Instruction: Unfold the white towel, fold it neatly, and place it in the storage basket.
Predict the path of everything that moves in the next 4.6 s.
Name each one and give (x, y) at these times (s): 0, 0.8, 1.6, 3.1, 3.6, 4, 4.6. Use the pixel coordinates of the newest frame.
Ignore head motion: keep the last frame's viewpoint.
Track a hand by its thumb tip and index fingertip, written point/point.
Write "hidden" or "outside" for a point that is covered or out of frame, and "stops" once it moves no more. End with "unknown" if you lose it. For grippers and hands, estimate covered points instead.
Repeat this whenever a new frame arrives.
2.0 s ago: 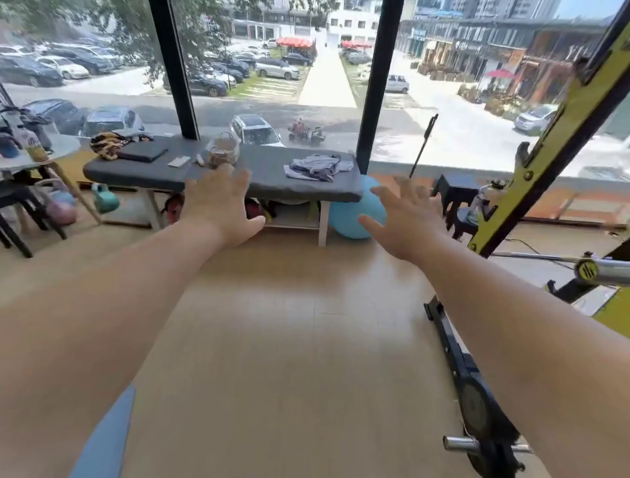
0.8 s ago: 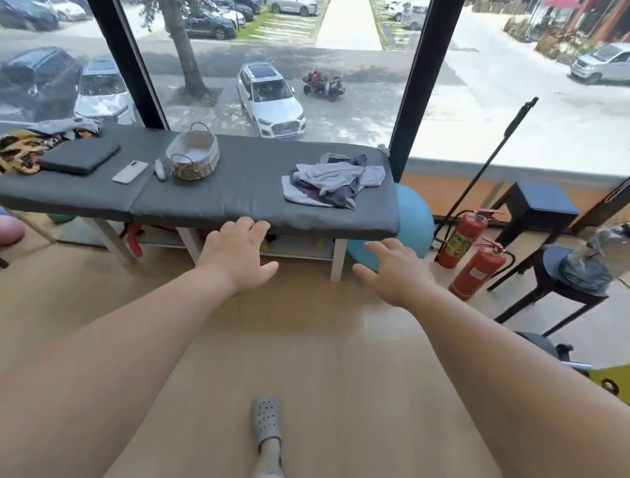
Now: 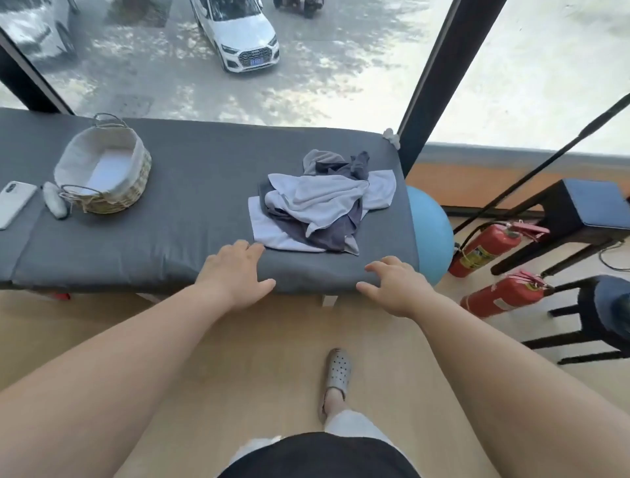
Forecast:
white towel: (315, 196) (315, 196) (317, 184) (204, 231) (222, 223) (212, 215) (223, 211)
dark purple towel: (335, 227) (335, 227) (335, 227) (335, 227) (335, 227) (335, 227) (337, 194)
left hand: (276, 278)/(261, 252) (303, 202)/(299, 188) (296, 177)/(298, 175) (148, 202)/(151, 206) (161, 183)/(159, 178) (241, 213)/(231, 193) (276, 219)/(267, 201)
right hand: (357, 282)/(367, 267) (335, 202)/(344, 204) (336, 194)/(335, 192) (259, 204)/(263, 208) (266, 176)/(268, 180) (282, 202)/(292, 193) (302, 228)/(303, 210)

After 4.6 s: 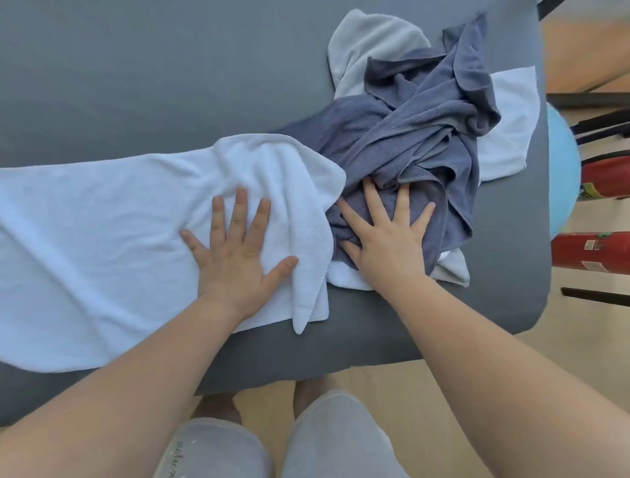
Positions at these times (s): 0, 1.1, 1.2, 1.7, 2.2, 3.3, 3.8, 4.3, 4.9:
white towel: (162, 246) (180, 241) (181, 243) (183, 244) (195, 254) (159, 244) (152, 253) (148, 252) (128, 269)
dark purple towel: (408, 148) (464, 110) stops
left hand: (292, 252)/(260, 198) (297, 263)/(269, 203) (290, 267)/(267, 208) (257, 303)/(238, 249) (208, 321)/(190, 270) outside (27, 339)/(26, 337) outside (82, 335)/(68, 337)
right hand: (342, 241)/(340, 199) (359, 153)/(365, 162) (377, 158)/(382, 159) (378, 261)/(372, 239) (251, 268)/(261, 229) outside outside/(9, 226) outside (29, 194)/(11, 154)

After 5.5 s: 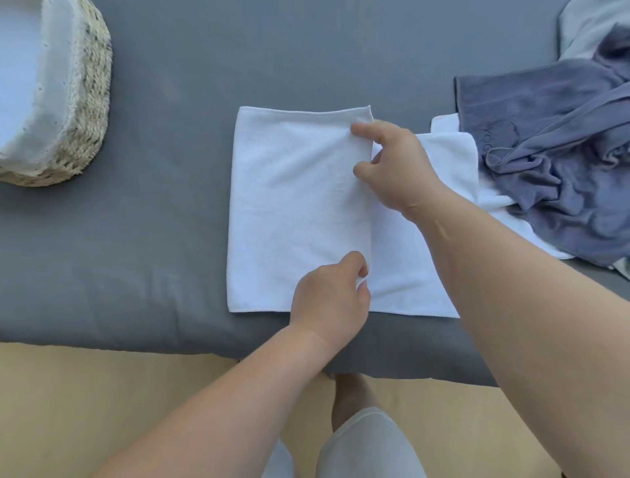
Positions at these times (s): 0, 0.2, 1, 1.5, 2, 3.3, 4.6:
white towel: (340, 212) (345, 214) (347, 212) (240, 202) (226, 202) (245, 194) (291, 193)
left hand: (361, 274)/(359, 266) (391, 276)/(368, 272) (246, 282)/(225, 292) (129, 274)/(107, 284) (250, 282)/(228, 261) (297, 277)/(292, 280) (355, 281)/(351, 282)
right hand: (362, 165)/(354, 127) (367, 172)/(365, 142) (227, 190)/(253, 175) (106, 176)/(128, 140) (267, 207)/(276, 164) (323, 121)/(319, 110) (385, 174)/(393, 124)

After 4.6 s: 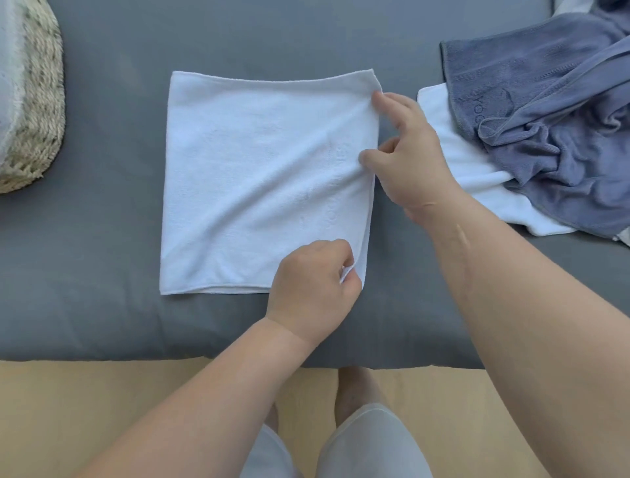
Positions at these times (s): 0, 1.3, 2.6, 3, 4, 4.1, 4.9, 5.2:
white towel: (268, 182) (279, 183) (269, 228) (274, 228) (269, 187) (269, 199) (273, 223) (273, 226)
left hand: (343, 273)/(338, 274) (270, 140)/(230, 67) (249, 217)/(226, 154) (220, 123)/(210, 118) (165, 119)/(175, 114) (160, 170)/(175, 166) (158, 269)/(174, 273) (172, 271)/(176, 281)
right hand: (369, 155)/(373, 100) (280, 164)/(309, 94) (285, 185)/(311, 133) (324, 135)/(326, 128) (370, 130)/(358, 127) (376, 177)/(363, 174) (367, 264)/(349, 263) (359, 269)/(350, 268)

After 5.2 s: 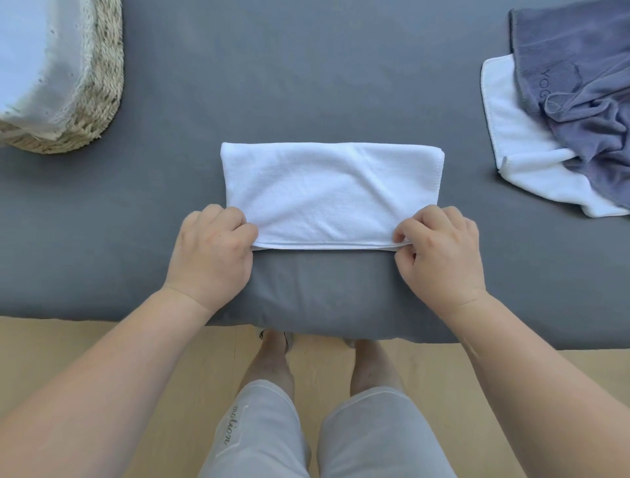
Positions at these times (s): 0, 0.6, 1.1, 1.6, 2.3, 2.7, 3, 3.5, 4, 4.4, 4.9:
white towel: (332, 196) (329, 198) (332, 198) (320, 197) (325, 198) (362, 183) (385, 183) (396, 194) (401, 194) (394, 199) (386, 195)
left hand: (230, 238)/(234, 248) (306, 203)/(275, 148) (303, 204)/(266, 145) (284, 201)/(252, 142) (246, 202)/(237, 151) (304, 187)/(313, 110) (423, 206)/(446, 148) (394, 193)/(372, 143) (421, 208)/(389, 142) (413, 237)/(367, 144) (387, 205)/(374, 141)
right hand: (414, 243)/(405, 241) (330, 199)/(350, 146) (295, 185)/(312, 131) (345, 187)/(382, 135) (294, 201)/(333, 146) (385, 169)/(406, 137) (482, 170)/(450, 157) (425, 187)/(447, 149) (413, 195)/(426, 148) (407, 199)/(428, 143) (388, 216)/(392, 146)

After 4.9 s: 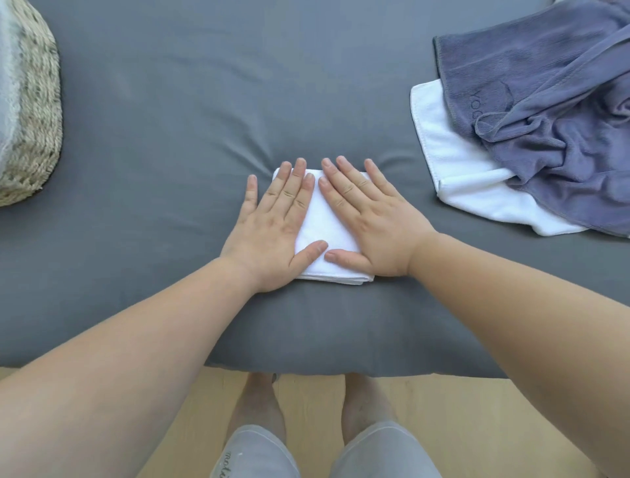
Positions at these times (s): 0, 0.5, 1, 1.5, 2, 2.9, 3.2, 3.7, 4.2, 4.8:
white towel: (323, 227) (326, 225) (325, 216) (294, 198) (313, 196) (303, 225) (313, 225) (316, 223) (315, 251) outside
left hand: (323, 237)/(306, 174) (305, 223)/(265, 170) (303, 204)/(279, 195) (295, 177)/(303, 144) (276, 187)/(272, 179) (321, 302)/(310, 246) (311, 223)/(287, 175) (311, 221)/(291, 179) (304, 271)/(296, 240) unknown
right hand: (326, 248)/(326, 177) (352, 271)/(331, 218) (337, 275)/(329, 231) (333, 287)/(311, 222) (281, 295)/(286, 233) (310, 241)/(316, 189) (318, 242)/(322, 188) (324, 236)/(326, 190) (336, 255)/(337, 223) unknown

